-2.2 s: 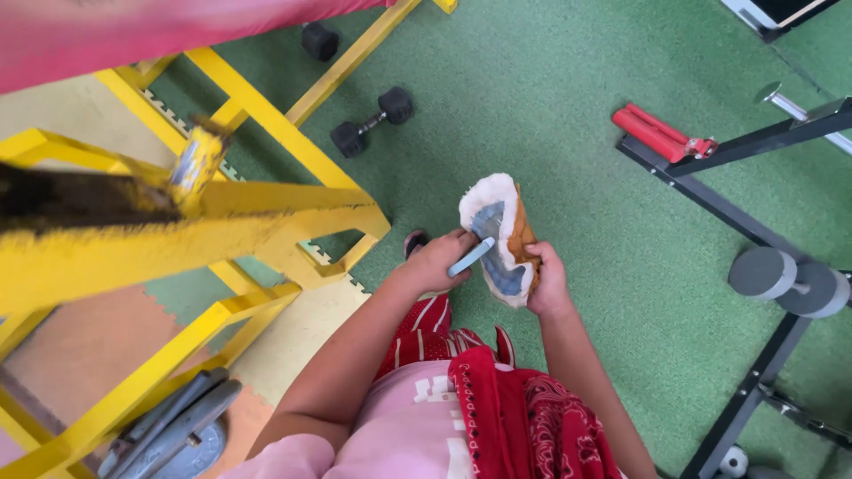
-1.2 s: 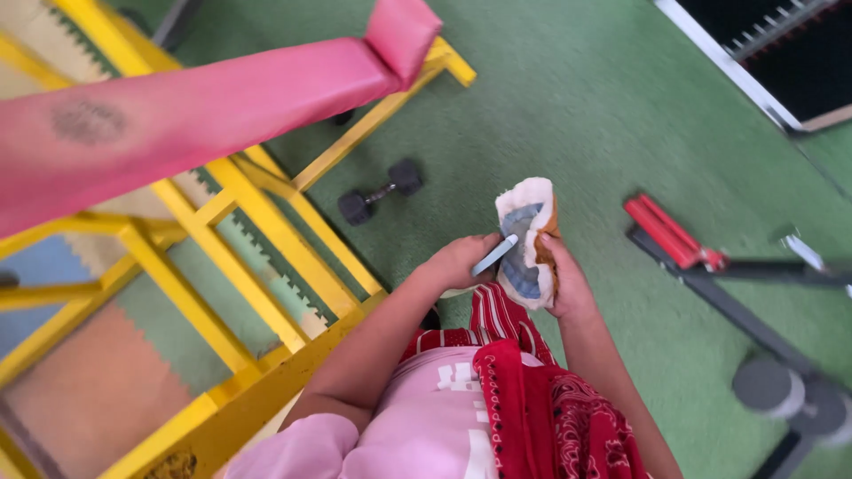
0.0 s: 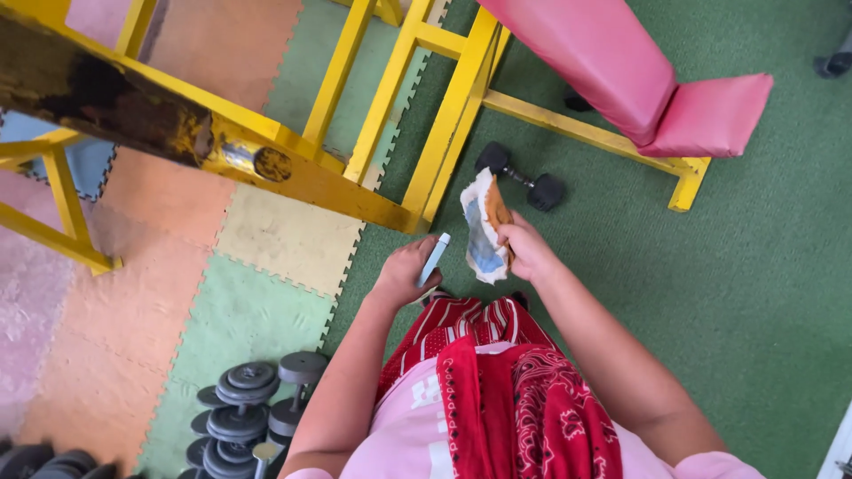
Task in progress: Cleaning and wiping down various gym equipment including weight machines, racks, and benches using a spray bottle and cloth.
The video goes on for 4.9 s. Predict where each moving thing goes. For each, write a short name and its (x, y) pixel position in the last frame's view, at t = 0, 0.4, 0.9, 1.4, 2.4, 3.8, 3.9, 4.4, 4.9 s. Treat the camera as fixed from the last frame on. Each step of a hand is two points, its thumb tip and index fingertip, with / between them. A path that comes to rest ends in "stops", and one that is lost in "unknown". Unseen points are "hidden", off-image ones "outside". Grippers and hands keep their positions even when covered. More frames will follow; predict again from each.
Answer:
spray bottle with light blue trigger head: (431, 265) (402, 254) (417, 225) (438, 159) (445, 184) (436, 371) (434, 370) (417, 344) (408, 334)
orange and blue cloth with white edge: (487, 225) (432, 171) (422, 157) (465, 26) (481, 42) (385, 318) (355, 258) (373, 213) (405, 216)
left hand: (437, 275)/(438, 238) (410, 265)/(408, 226) (426, 231)/(422, 197) (447, 162)/(438, 136) (455, 184)/(440, 160) (448, 371)/(423, 363) (445, 368)/(415, 357) (426, 340)/(396, 338) (413, 328)/(388, 330)
right hand: (499, 236)/(490, 208) (438, 189)/(443, 158) (425, 184)/(411, 162) (475, 52)/(463, 27) (484, 79)/(476, 59) (416, 317)/(398, 314) (388, 275)/(364, 273) (397, 223)/(374, 219) (428, 221)/(412, 225)

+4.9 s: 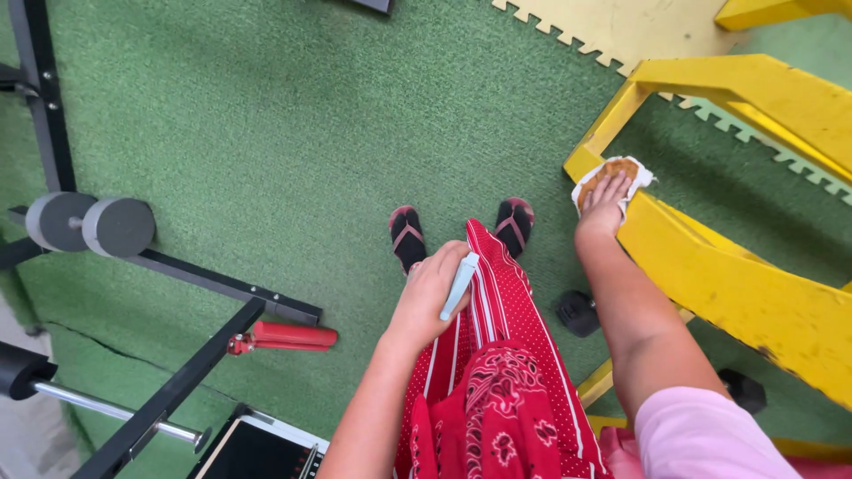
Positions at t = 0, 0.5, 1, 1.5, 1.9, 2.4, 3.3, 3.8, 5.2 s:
spray bottle with light blue trigger head: (458, 287) (472, 329) (379, 453) outside outside outside outside outside outside
orange and blue cloth with white edge: (610, 184) (639, 213) (544, 389) (181, 451) (23, 324) outside outside hidden outside
left hand: (467, 295)/(465, 248) (480, 339)/(491, 290) (376, 466)/(402, 438) outside/(126, 472) outside outside outside outside outside
right hand: (594, 223)/(591, 190) (605, 252)/(612, 217) (555, 393)/(558, 372) outside/(180, 408) (10, 335)/(17, 286) outside outside unknown

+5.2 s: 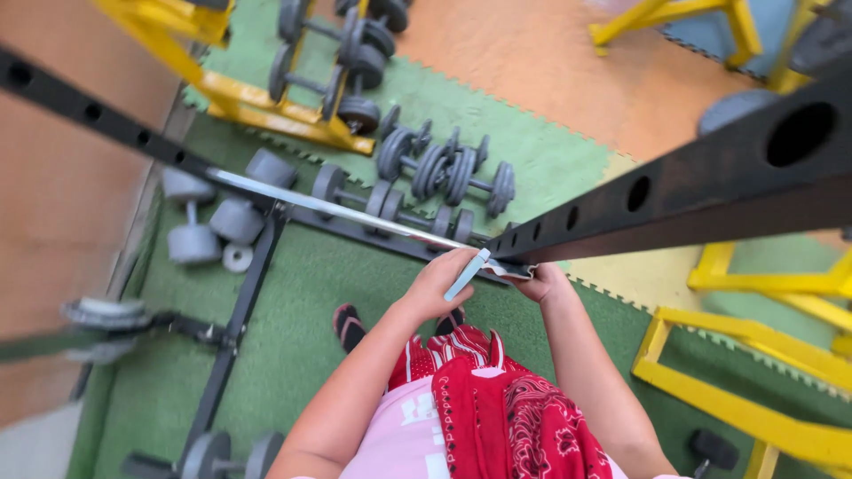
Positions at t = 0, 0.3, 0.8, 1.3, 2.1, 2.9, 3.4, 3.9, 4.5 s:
spray bottle with light blue trigger head: (465, 277) (449, 273) (375, 280) (343, 286) (384, 290) (331, 315) (238, 288) (170, 278) (258, 255)
orange and blue cloth with white edge: (510, 270) (503, 247) (614, 291) (622, 177) (602, 207) (472, 247) (436, 250) (238, 183) (426, 236)
left hand: (469, 290)/(480, 254) (450, 288)/(469, 255) (375, 296)/(404, 279) (347, 297)/(372, 279) (386, 303)/(405, 281) (339, 324)/(345, 297) (247, 292)/(251, 265) (180, 279)/(186, 255) (266, 263)/(273, 234)
right hand: (523, 236)/(503, 238) (542, 251)/(519, 235) (596, 306)/(634, 282) (577, 191)/(609, 151) (553, 221)/(576, 181) (455, 246)/(467, 231) (413, 250)/(429, 234) (228, 203)/(211, 177) (411, 245)/(414, 221)

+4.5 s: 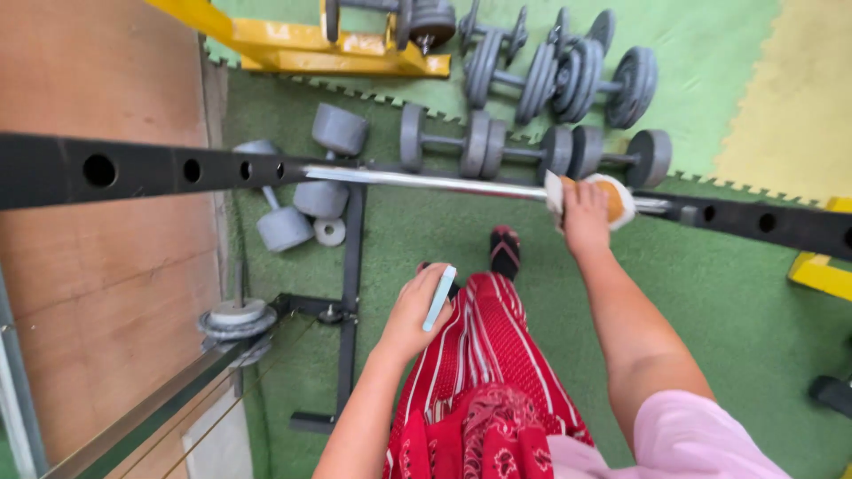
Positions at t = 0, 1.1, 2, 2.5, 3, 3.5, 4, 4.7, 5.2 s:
spray bottle with light blue trigger head: (438, 299) (505, 297) outside outside outside outside outside outside outside
orange and blue cloth with white edge: (590, 201) (540, 315) outside outside outside outside outside outside outside
left hand: (449, 307)/(446, 268) (489, 308)/(504, 297) outside outside outside outside outside outside outside
right hand: (568, 214)/(570, 184) (553, 328)/(555, 298) outside outside outside outside outside outside outside

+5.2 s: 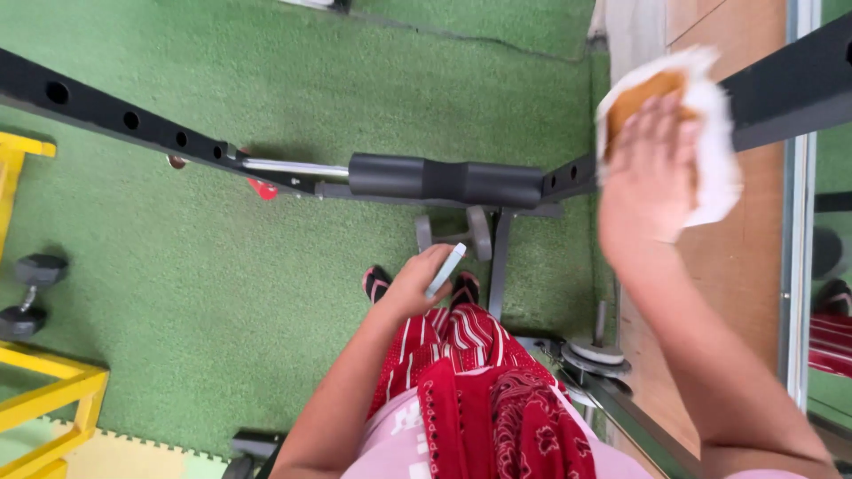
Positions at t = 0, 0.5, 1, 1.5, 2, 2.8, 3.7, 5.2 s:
spray bottle with light blue trigger head: (445, 271) (417, 277) (381, 298) (311, 295) (259, 302) (244, 225) (237, 261) (20, 327)
orange and blue cloth with white edge: (666, 138) (554, 190) (443, 229) (329, 263) (319, 201) (277, 167) (286, 221) outside
left hand: (449, 286)/(457, 251) (425, 288)/(427, 255) (391, 308)/(383, 275) (316, 309)/(313, 281) (267, 305)/(258, 276) (257, 225)/(251, 201) (245, 267)/(242, 240) (35, 330)/(15, 308)
right hand: (627, 178)/(633, 121) (545, 203)/(545, 176) (456, 216)/(442, 216) (342, 256)/(328, 253) (320, 193)/(319, 183) (265, 177)/(247, 147) (282, 211)/(286, 200) outside

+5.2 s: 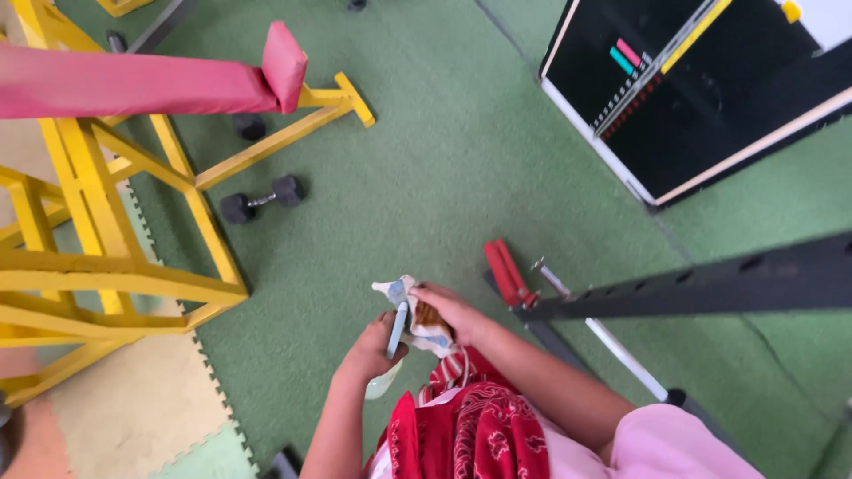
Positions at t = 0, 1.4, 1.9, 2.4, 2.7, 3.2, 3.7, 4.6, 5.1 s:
spray bottle with light blue trigger head: (395, 335) (483, 96) (478, 61) (523, 19) outside outside outside outside (614, 13)
orange and blue cloth with white edge: (422, 315) (508, 121) (503, 87) (563, 33) (623, 30) (662, 9) outside outside (674, 37)
left hand: (405, 349)/(403, 317) (481, 103)/(496, 85) (476, 69)/(489, 57) (522, 27)/(529, 14) outside outside outside outside (622, 16)/(612, 5)
right hand: (419, 287)/(406, 293) (543, 117)/(527, 110) (534, 76)/(517, 74) (590, 21)/(571, 22) (654, 20)/(636, 18) (689, 1)/(671, 6) outside outside (672, 43)/(655, 36)

